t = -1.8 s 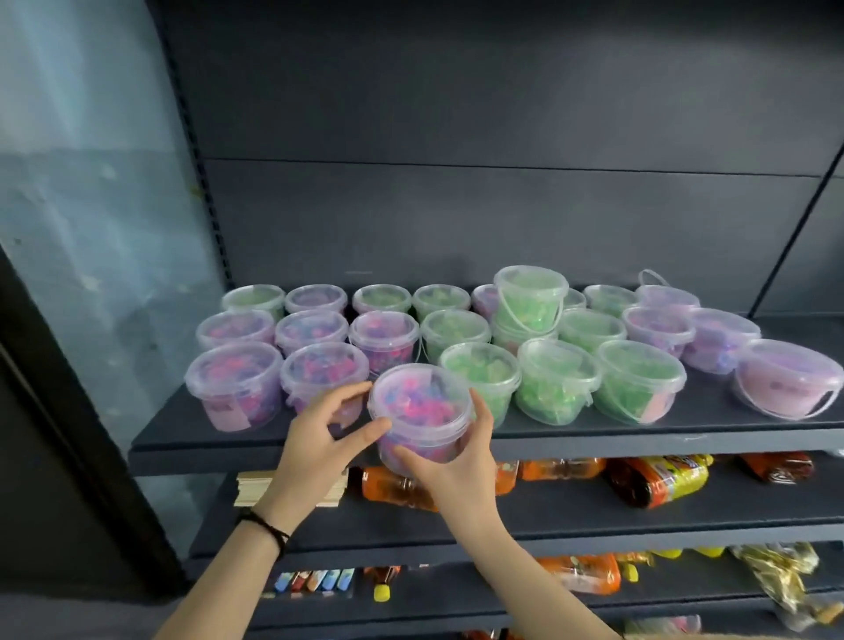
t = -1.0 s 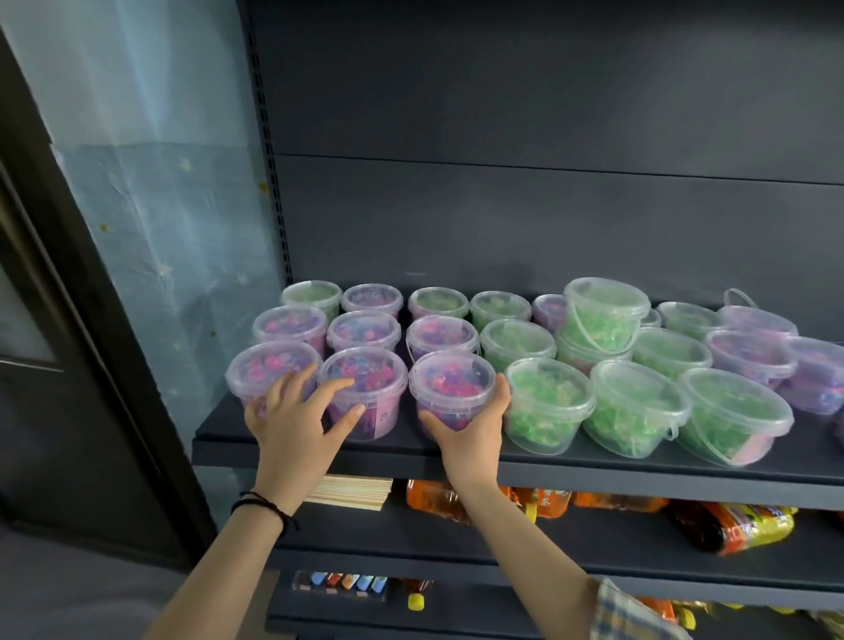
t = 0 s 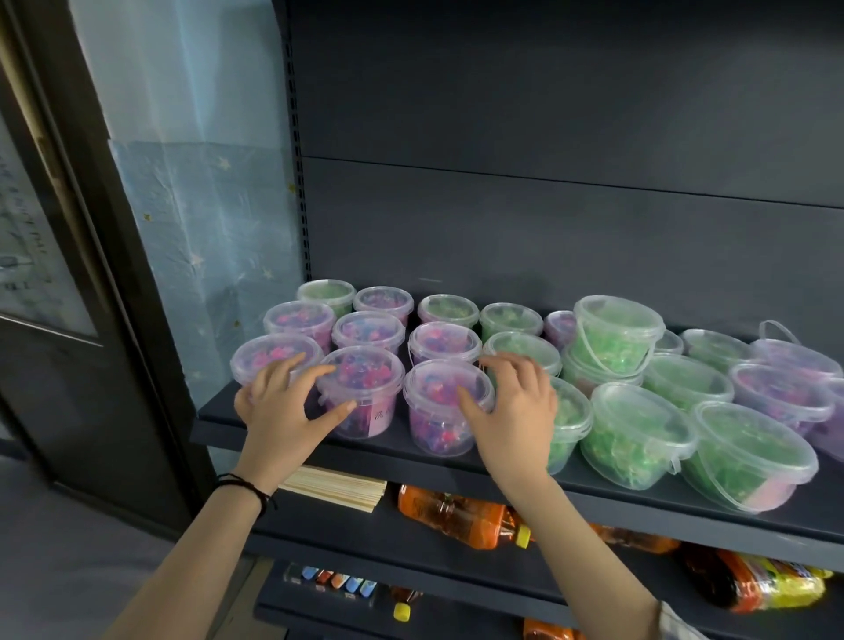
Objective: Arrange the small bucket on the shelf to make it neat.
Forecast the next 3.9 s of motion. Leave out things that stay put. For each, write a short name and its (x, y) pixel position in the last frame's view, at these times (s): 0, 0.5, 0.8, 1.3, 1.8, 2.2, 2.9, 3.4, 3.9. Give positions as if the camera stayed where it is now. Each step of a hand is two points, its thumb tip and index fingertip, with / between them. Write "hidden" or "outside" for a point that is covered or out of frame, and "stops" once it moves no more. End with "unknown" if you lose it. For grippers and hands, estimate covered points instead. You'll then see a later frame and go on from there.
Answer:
small bucket of green pods: (561, 422) (543, 424) (542, 432) (610, 481) outside outside outside outside outside
left hand: (353, 404)/(334, 369) (461, 417)/(443, 389) (472, 415)/(444, 391) (489, 412)/(456, 392) (494, 409)/(458, 390) stops
right hand: (462, 388)/(483, 368) (514, 425)/(555, 416) (498, 442)/(577, 414) (593, 511)/(651, 450) outside outside (835, 473)/outside outside outside

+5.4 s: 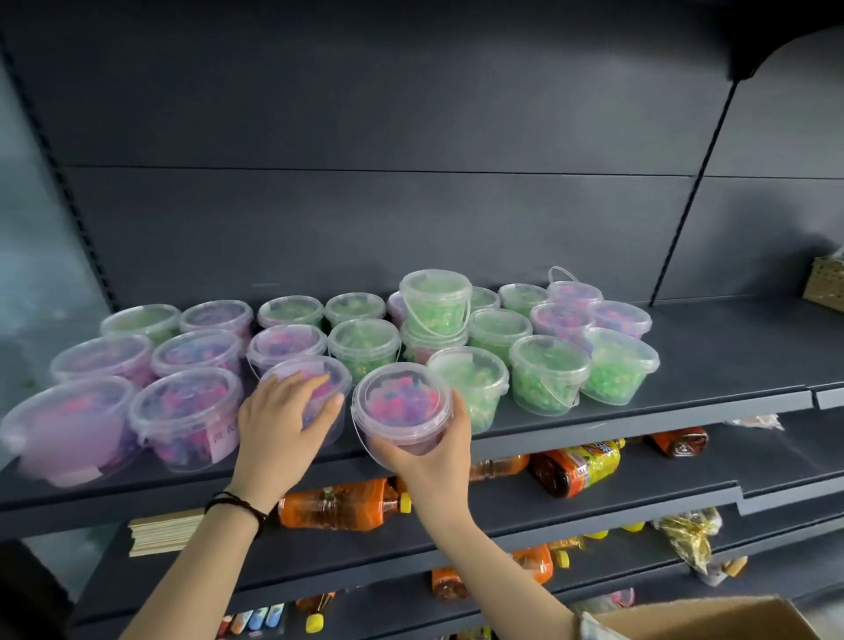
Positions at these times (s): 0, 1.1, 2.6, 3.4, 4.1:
small bucket of purple pods: (402, 413) (381, 395) stops
small bucket of green pods: (364, 346) (364, 346) (353, 327) (511, 272) (504, 295)
left hand: (336, 396)/(323, 379) (377, 383)/(345, 366) (310, 363)/(294, 331) (399, 379)/(367, 335) (416, 379)/(373, 340)
right hand: (365, 440)/(440, 380) (422, 364)/(433, 345) (320, 327)/(345, 292) (488, 252)/(514, 242) (564, 282)/(574, 272)

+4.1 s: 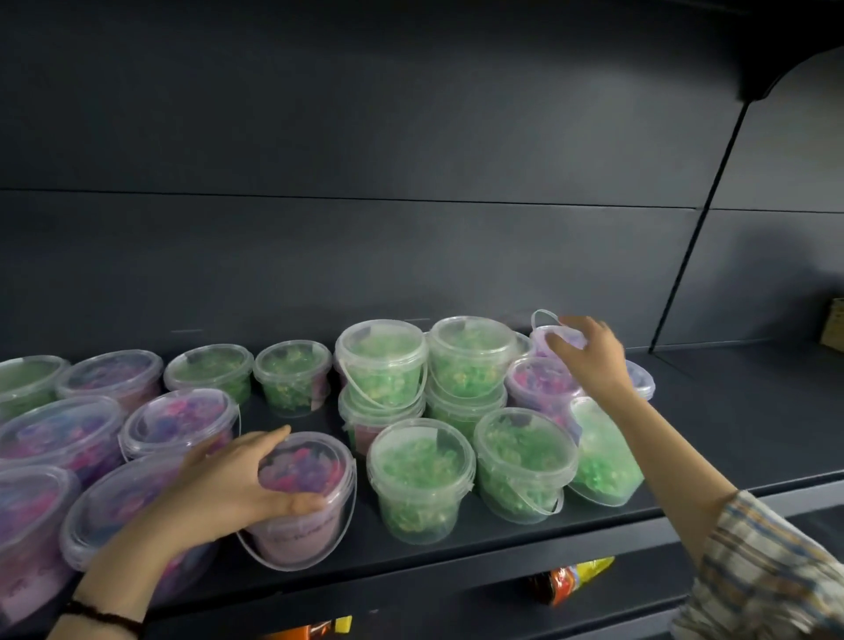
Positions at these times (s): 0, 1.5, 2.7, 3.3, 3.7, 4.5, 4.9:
small bucket of purple pods: (636, 383) (618, 371) (622, 382) (614, 383) (657, 388) (647, 334) (440, 442)
small bucket of purple pods: (543, 388) (543, 388) (569, 387) (570, 387) (563, 396) stops
left hand: (322, 501)/(294, 416) (330, 483)/(295, 408) (603, 386)/(563, 364) (606, 390)/(566, 367) (598, 396)/(559, 381) (631, 363)/(576, 289) (426, 490)/(377, 396)
right hand: (546, 338)/(559, 324) (590, 364)/(628, 354) (609, 383)/(631, 365) (604, 376)/(636, 356) (640, 372)/(681, 360) (644, 329)/(697, 282) (426, 487)/(476, 370)

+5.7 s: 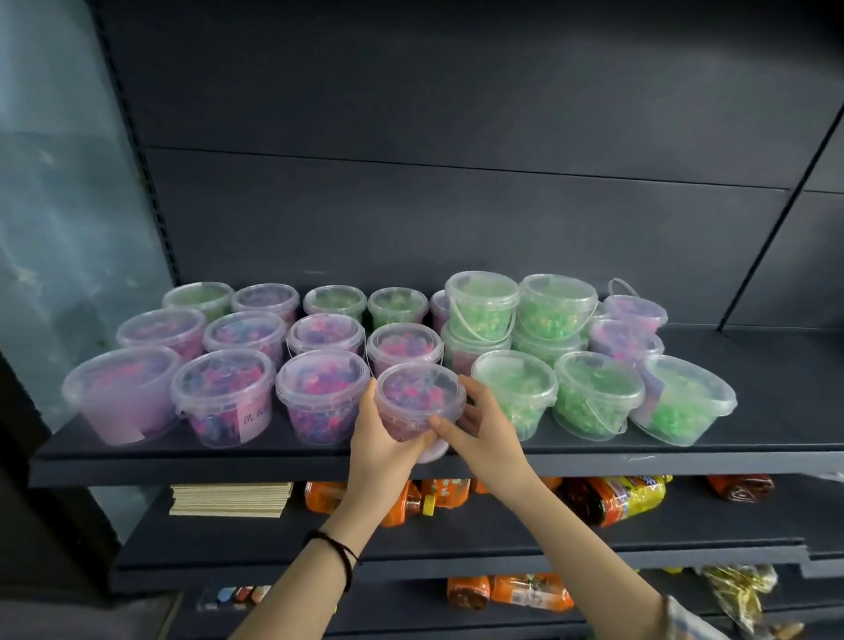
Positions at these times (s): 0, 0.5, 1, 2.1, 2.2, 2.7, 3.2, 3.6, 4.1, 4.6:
small bucket of green pods: (397, 306) (397, 306) (397, 306) (388, 301) (387, 300) (401, 222) (649, 262) (704, 351) stops
left hand: (443, 424)/(398, 371) (446, 411)/(403, 364) (399, 370)/(370, 337) (369, 347)/(359, 319) (368, 346)/(359, 318) (392, 349)/(381, 328) (434, 353)/(407, 329) stops
right hand: (431, 422)/(451, 380) (430, 398)/(442, 359) (427, 399)/(431, 359) (367, 316)/(400, 290) (365, 312)/(398, 288) (379, 216)/(411, 191) (627, 254)/(657, 233) (672, 341)/(709, 330) (618, 327)/(629, 325) (607, 349)/(610, 324)

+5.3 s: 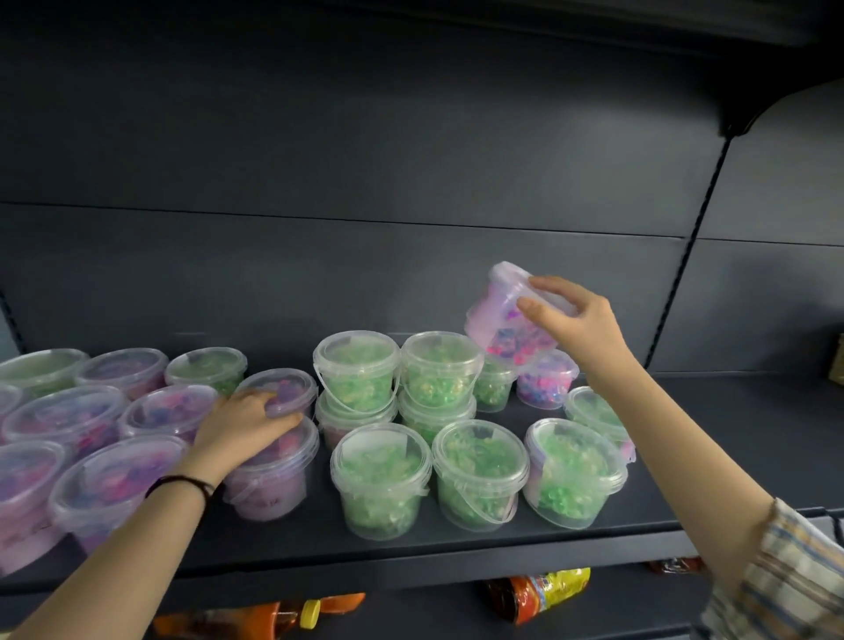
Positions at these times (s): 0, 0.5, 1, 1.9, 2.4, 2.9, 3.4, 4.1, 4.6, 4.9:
small bucket of purple pods: (280, 393) (253, 385) (278, 370) stops
small bucket of purple pods: (270, 465) (258, 462) (265, 411) stops
small bucket of purple pods: (518, 317) (300, 450) (227, 516) (244, 487) stops
small bucket of green pods: (184, 364) (184, 364) (184, 364) (184, 364) (184, 364) (184, 364) (194, 366) (225, 314) (466, 357) (479, 417)
left hand: (303, 409)/(285, 395) (260, 408)/(290, 372) (220, 547)/(182, 468) (176, 494)/(179, 477) (196, 509)/(210, 452) (134, 437)/(169, 397) (145, 442)/(168, 399) (206, 438)/(224, 404) (262, 456)/(260, 414) (280, 460)/(260, 413)
right hand: (522, 301)/(522, 280) (286, 466)/(287, 399) (248, 542)/(242, 493) (266, 499)/(262, 461) (249, 458)/(245, 437) (172, 368)/(204, 339) (150, 383)/(211, 351) (192, 300)/(228, 281) (433, 345)/(455, 313) (454, 425)/(464, 378)

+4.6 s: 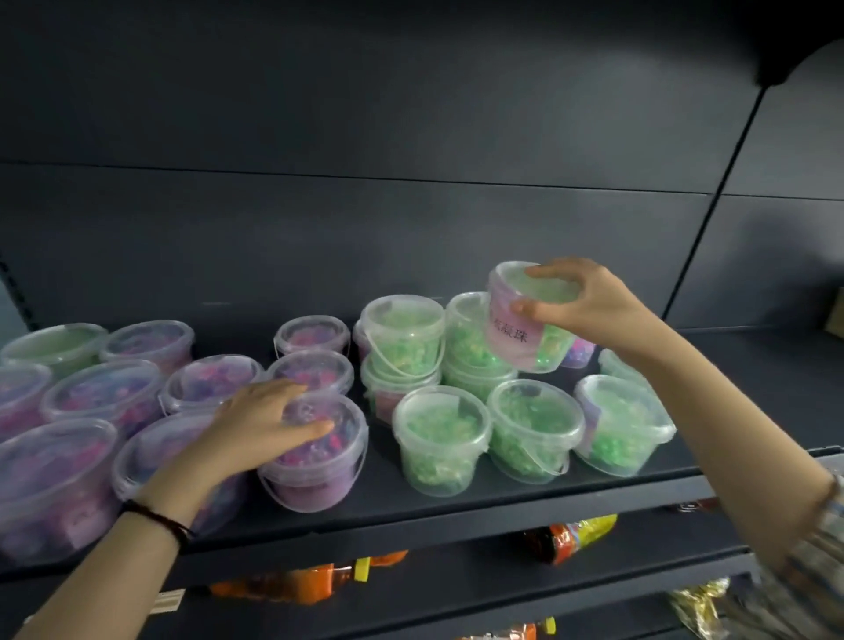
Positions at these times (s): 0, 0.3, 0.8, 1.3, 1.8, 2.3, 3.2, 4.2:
small bucket of purple pods: (171, 468) (171, 468) (171, 468) (171, 468) (171, 468) (171, 468) (168, 473) (101, 457)
small bucket of green pods: (533, 317) (542, 376) stops
small bucket of purple pods: (579, 350) (579, 350) (579, 350) (570, 336) (574, 313) (554, 228) (306, 372) (153, 440)
small bucket of purple pods: (212, 384) (212, 384) (212, 384) (212, 384) (212, 384) (212, 384) (212, 384) (136, 372)
left hand: (335, 422)/(311, 381) (348, 425)/(311, 380) (340, 403)/(309, 385) (354, 404)/(318, 392) (354, 405)/(314, 390) (353, 402)/(315, 391) (268, 491)/(273, 393) (116, 518)/(155, 400)
right hand: (507, 305)/(519, 272) (525, 384)/(526, 338) (571, 301)/(586, 296) (549, 329)/(569, 320) (552, 305)/(580, 290) (547, 208)/(561, 198) (282, 358)/(308, 319) (115, 462)/(146, 392)

